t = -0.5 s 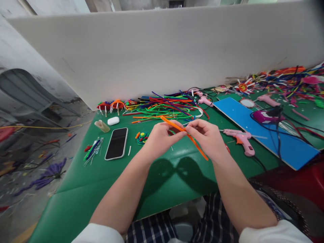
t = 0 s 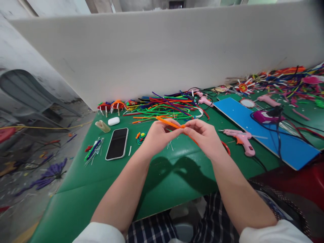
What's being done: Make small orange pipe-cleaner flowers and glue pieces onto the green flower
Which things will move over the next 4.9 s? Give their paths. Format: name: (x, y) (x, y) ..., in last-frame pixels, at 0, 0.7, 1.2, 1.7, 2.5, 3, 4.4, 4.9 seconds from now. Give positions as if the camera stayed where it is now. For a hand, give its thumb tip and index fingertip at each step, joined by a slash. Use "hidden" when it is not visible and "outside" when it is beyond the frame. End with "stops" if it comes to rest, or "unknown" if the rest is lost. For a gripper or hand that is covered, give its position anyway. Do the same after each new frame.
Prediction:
orange pipe cleaners: (180, 127) (177, 134) (178, 131) (179, 134) (179, 134) (179, 132) (179, 130) (179, 129)
left hand: (185, 130)/(183, 131) (177, 136)/(177, 137) (178, 133)/(178, 135) (179, 136)/(178, 138) (180, 136)/(178, 139) (180, 134)/(178, 136) (178, 131)/(179, 133) (179, 131)/(179, 133)
right hand: (184, 130)/(184, 129) (183, 135)/(182, 137) (182, 135)/(181, 136) (183, 135)/(182, 135) (186, 133)/(182, 132) (185, 132)/(182, 131) stops

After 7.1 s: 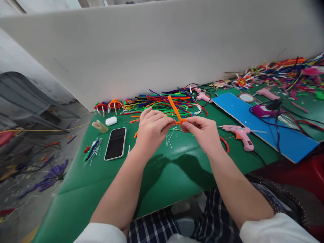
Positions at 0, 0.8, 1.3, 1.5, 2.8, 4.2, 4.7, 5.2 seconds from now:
left hand: (176, 124)/(175, 123) (169, 117)/(164, 109) (178, 118)/(182, 123) (179, 119)/(182, 122) (186, 125)/(185, 127) (168, 117)/(169, 114) (183, 126)/(182, 127) (181, 123)/(179, 125)
right hand: (183, 124)/(182, 123) (185, 122)/(184, 123) (185, 124)/(180, 124) (185, 123)/(182, 123) (185, 122)/(184, 123) (184, 127)/(185, 129) (183, 124)/(182, 123) (182, 125)/(182, 124)

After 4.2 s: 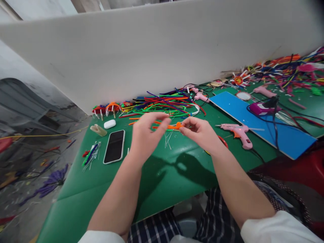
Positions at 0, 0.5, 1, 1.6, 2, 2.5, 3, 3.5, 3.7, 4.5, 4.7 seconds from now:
left hand: (165, 118)/(165, 116) (180, 128)/(179, 128) (177, 124)/(176, 126) (178, 125)/(176, 128) (177, 127)/(177, 129) (180, 124)/(177, 125) (178, 124)/(176, 125) (177, 124)/(176, 127) (177, 126)/(176, 128) (177, 131)/(177, 134) (176, 132)/(176, 135)
right hand: (181, 128)/(182, 130) (180, 125)/(179, 124) (179, 126)/(179, 125) (181, 126)/(178, 126) (181, 127)/(179, 127) (184, 121)/(182, 121) (182, 122)/(181, 123) (180, 123)/(179, 123) (179, 124)/(178, 125) (180, 127)/(180, 130) (179, 128)/(178, 131)

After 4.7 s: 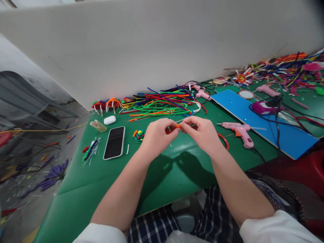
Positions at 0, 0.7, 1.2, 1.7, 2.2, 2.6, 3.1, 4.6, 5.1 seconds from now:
orange pipe cleaners: (178, 126) (180, 126) (184, 120) (181, 120) (182, 119) (180, 119) (179, 120) (182, 121) (185, 125)
left hand: (178, 129)/(178, 132) (176, 128)/(178, 127) (184, 124)/(184, 124) (183, 120)/(182, 124) (183, 121)/(181, 123) (183, 120)/(181, 126) (181, 122)/(181, 124) (180, 121)/(178, 124) (178, 125)/(184, 124)
right hand: (181, 125)/(180, 128) (184, 121)/(184, 123) (186, 117)/(186, 119) (185, 119)/(183, 121) (187, 120)/(185, 118) (184, 122)/(182, 121) (183, 124)/(182, 122) (184, 122)/(183, 123) (183, 125)/(184, 127)

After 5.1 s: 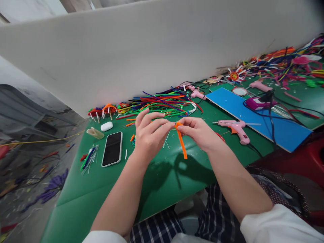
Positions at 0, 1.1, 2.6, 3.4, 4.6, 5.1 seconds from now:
orange pipe cleaners: (178, 127) (176, 131) (174, 119) (174, 125) (175, 121) (176, 123)
left hand: (171, 127)/(177, 126) (173, 129)/(174, 129) (173, 124)/(173, 121) (176, 126)/(176, 126) (176, 126)/(176, 116) (177, 129)/(181, 120)
right hand: (176, 127)/(178, 129) (174, 132)/(175, 133) (177, 121)/(175, 120) (178, 123)/(177, 123) (178, 119)/(178, 121) (179, 123)/(178, 123)

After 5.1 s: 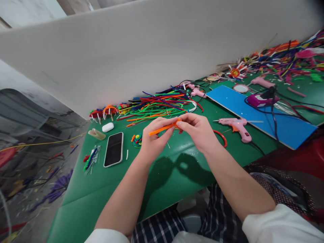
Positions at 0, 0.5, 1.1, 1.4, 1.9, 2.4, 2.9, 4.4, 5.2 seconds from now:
left hand: (175, 129)/(179, 120) (169, 129)/(173, 117) (168, 127)/(171, 125) (167, 128)/(169, 126) (166, 128)/(168, 127) (166, 130)/(167, 130) (169, 130)/(170, 130) (175, 126)/(173, 122) (173, 123)/(174, 122)
right hand: (177, 123)/(176, 123) (178, 124)/(178, 123) (173, 125)/(173, 126) (172, 126)/(172, 125) (171, 126)/(171, 127) (172, 128)/(169, 129) (175, 129)/(172, 130) (177, 120)/(179, 120) (178, 118)/(175, 113)

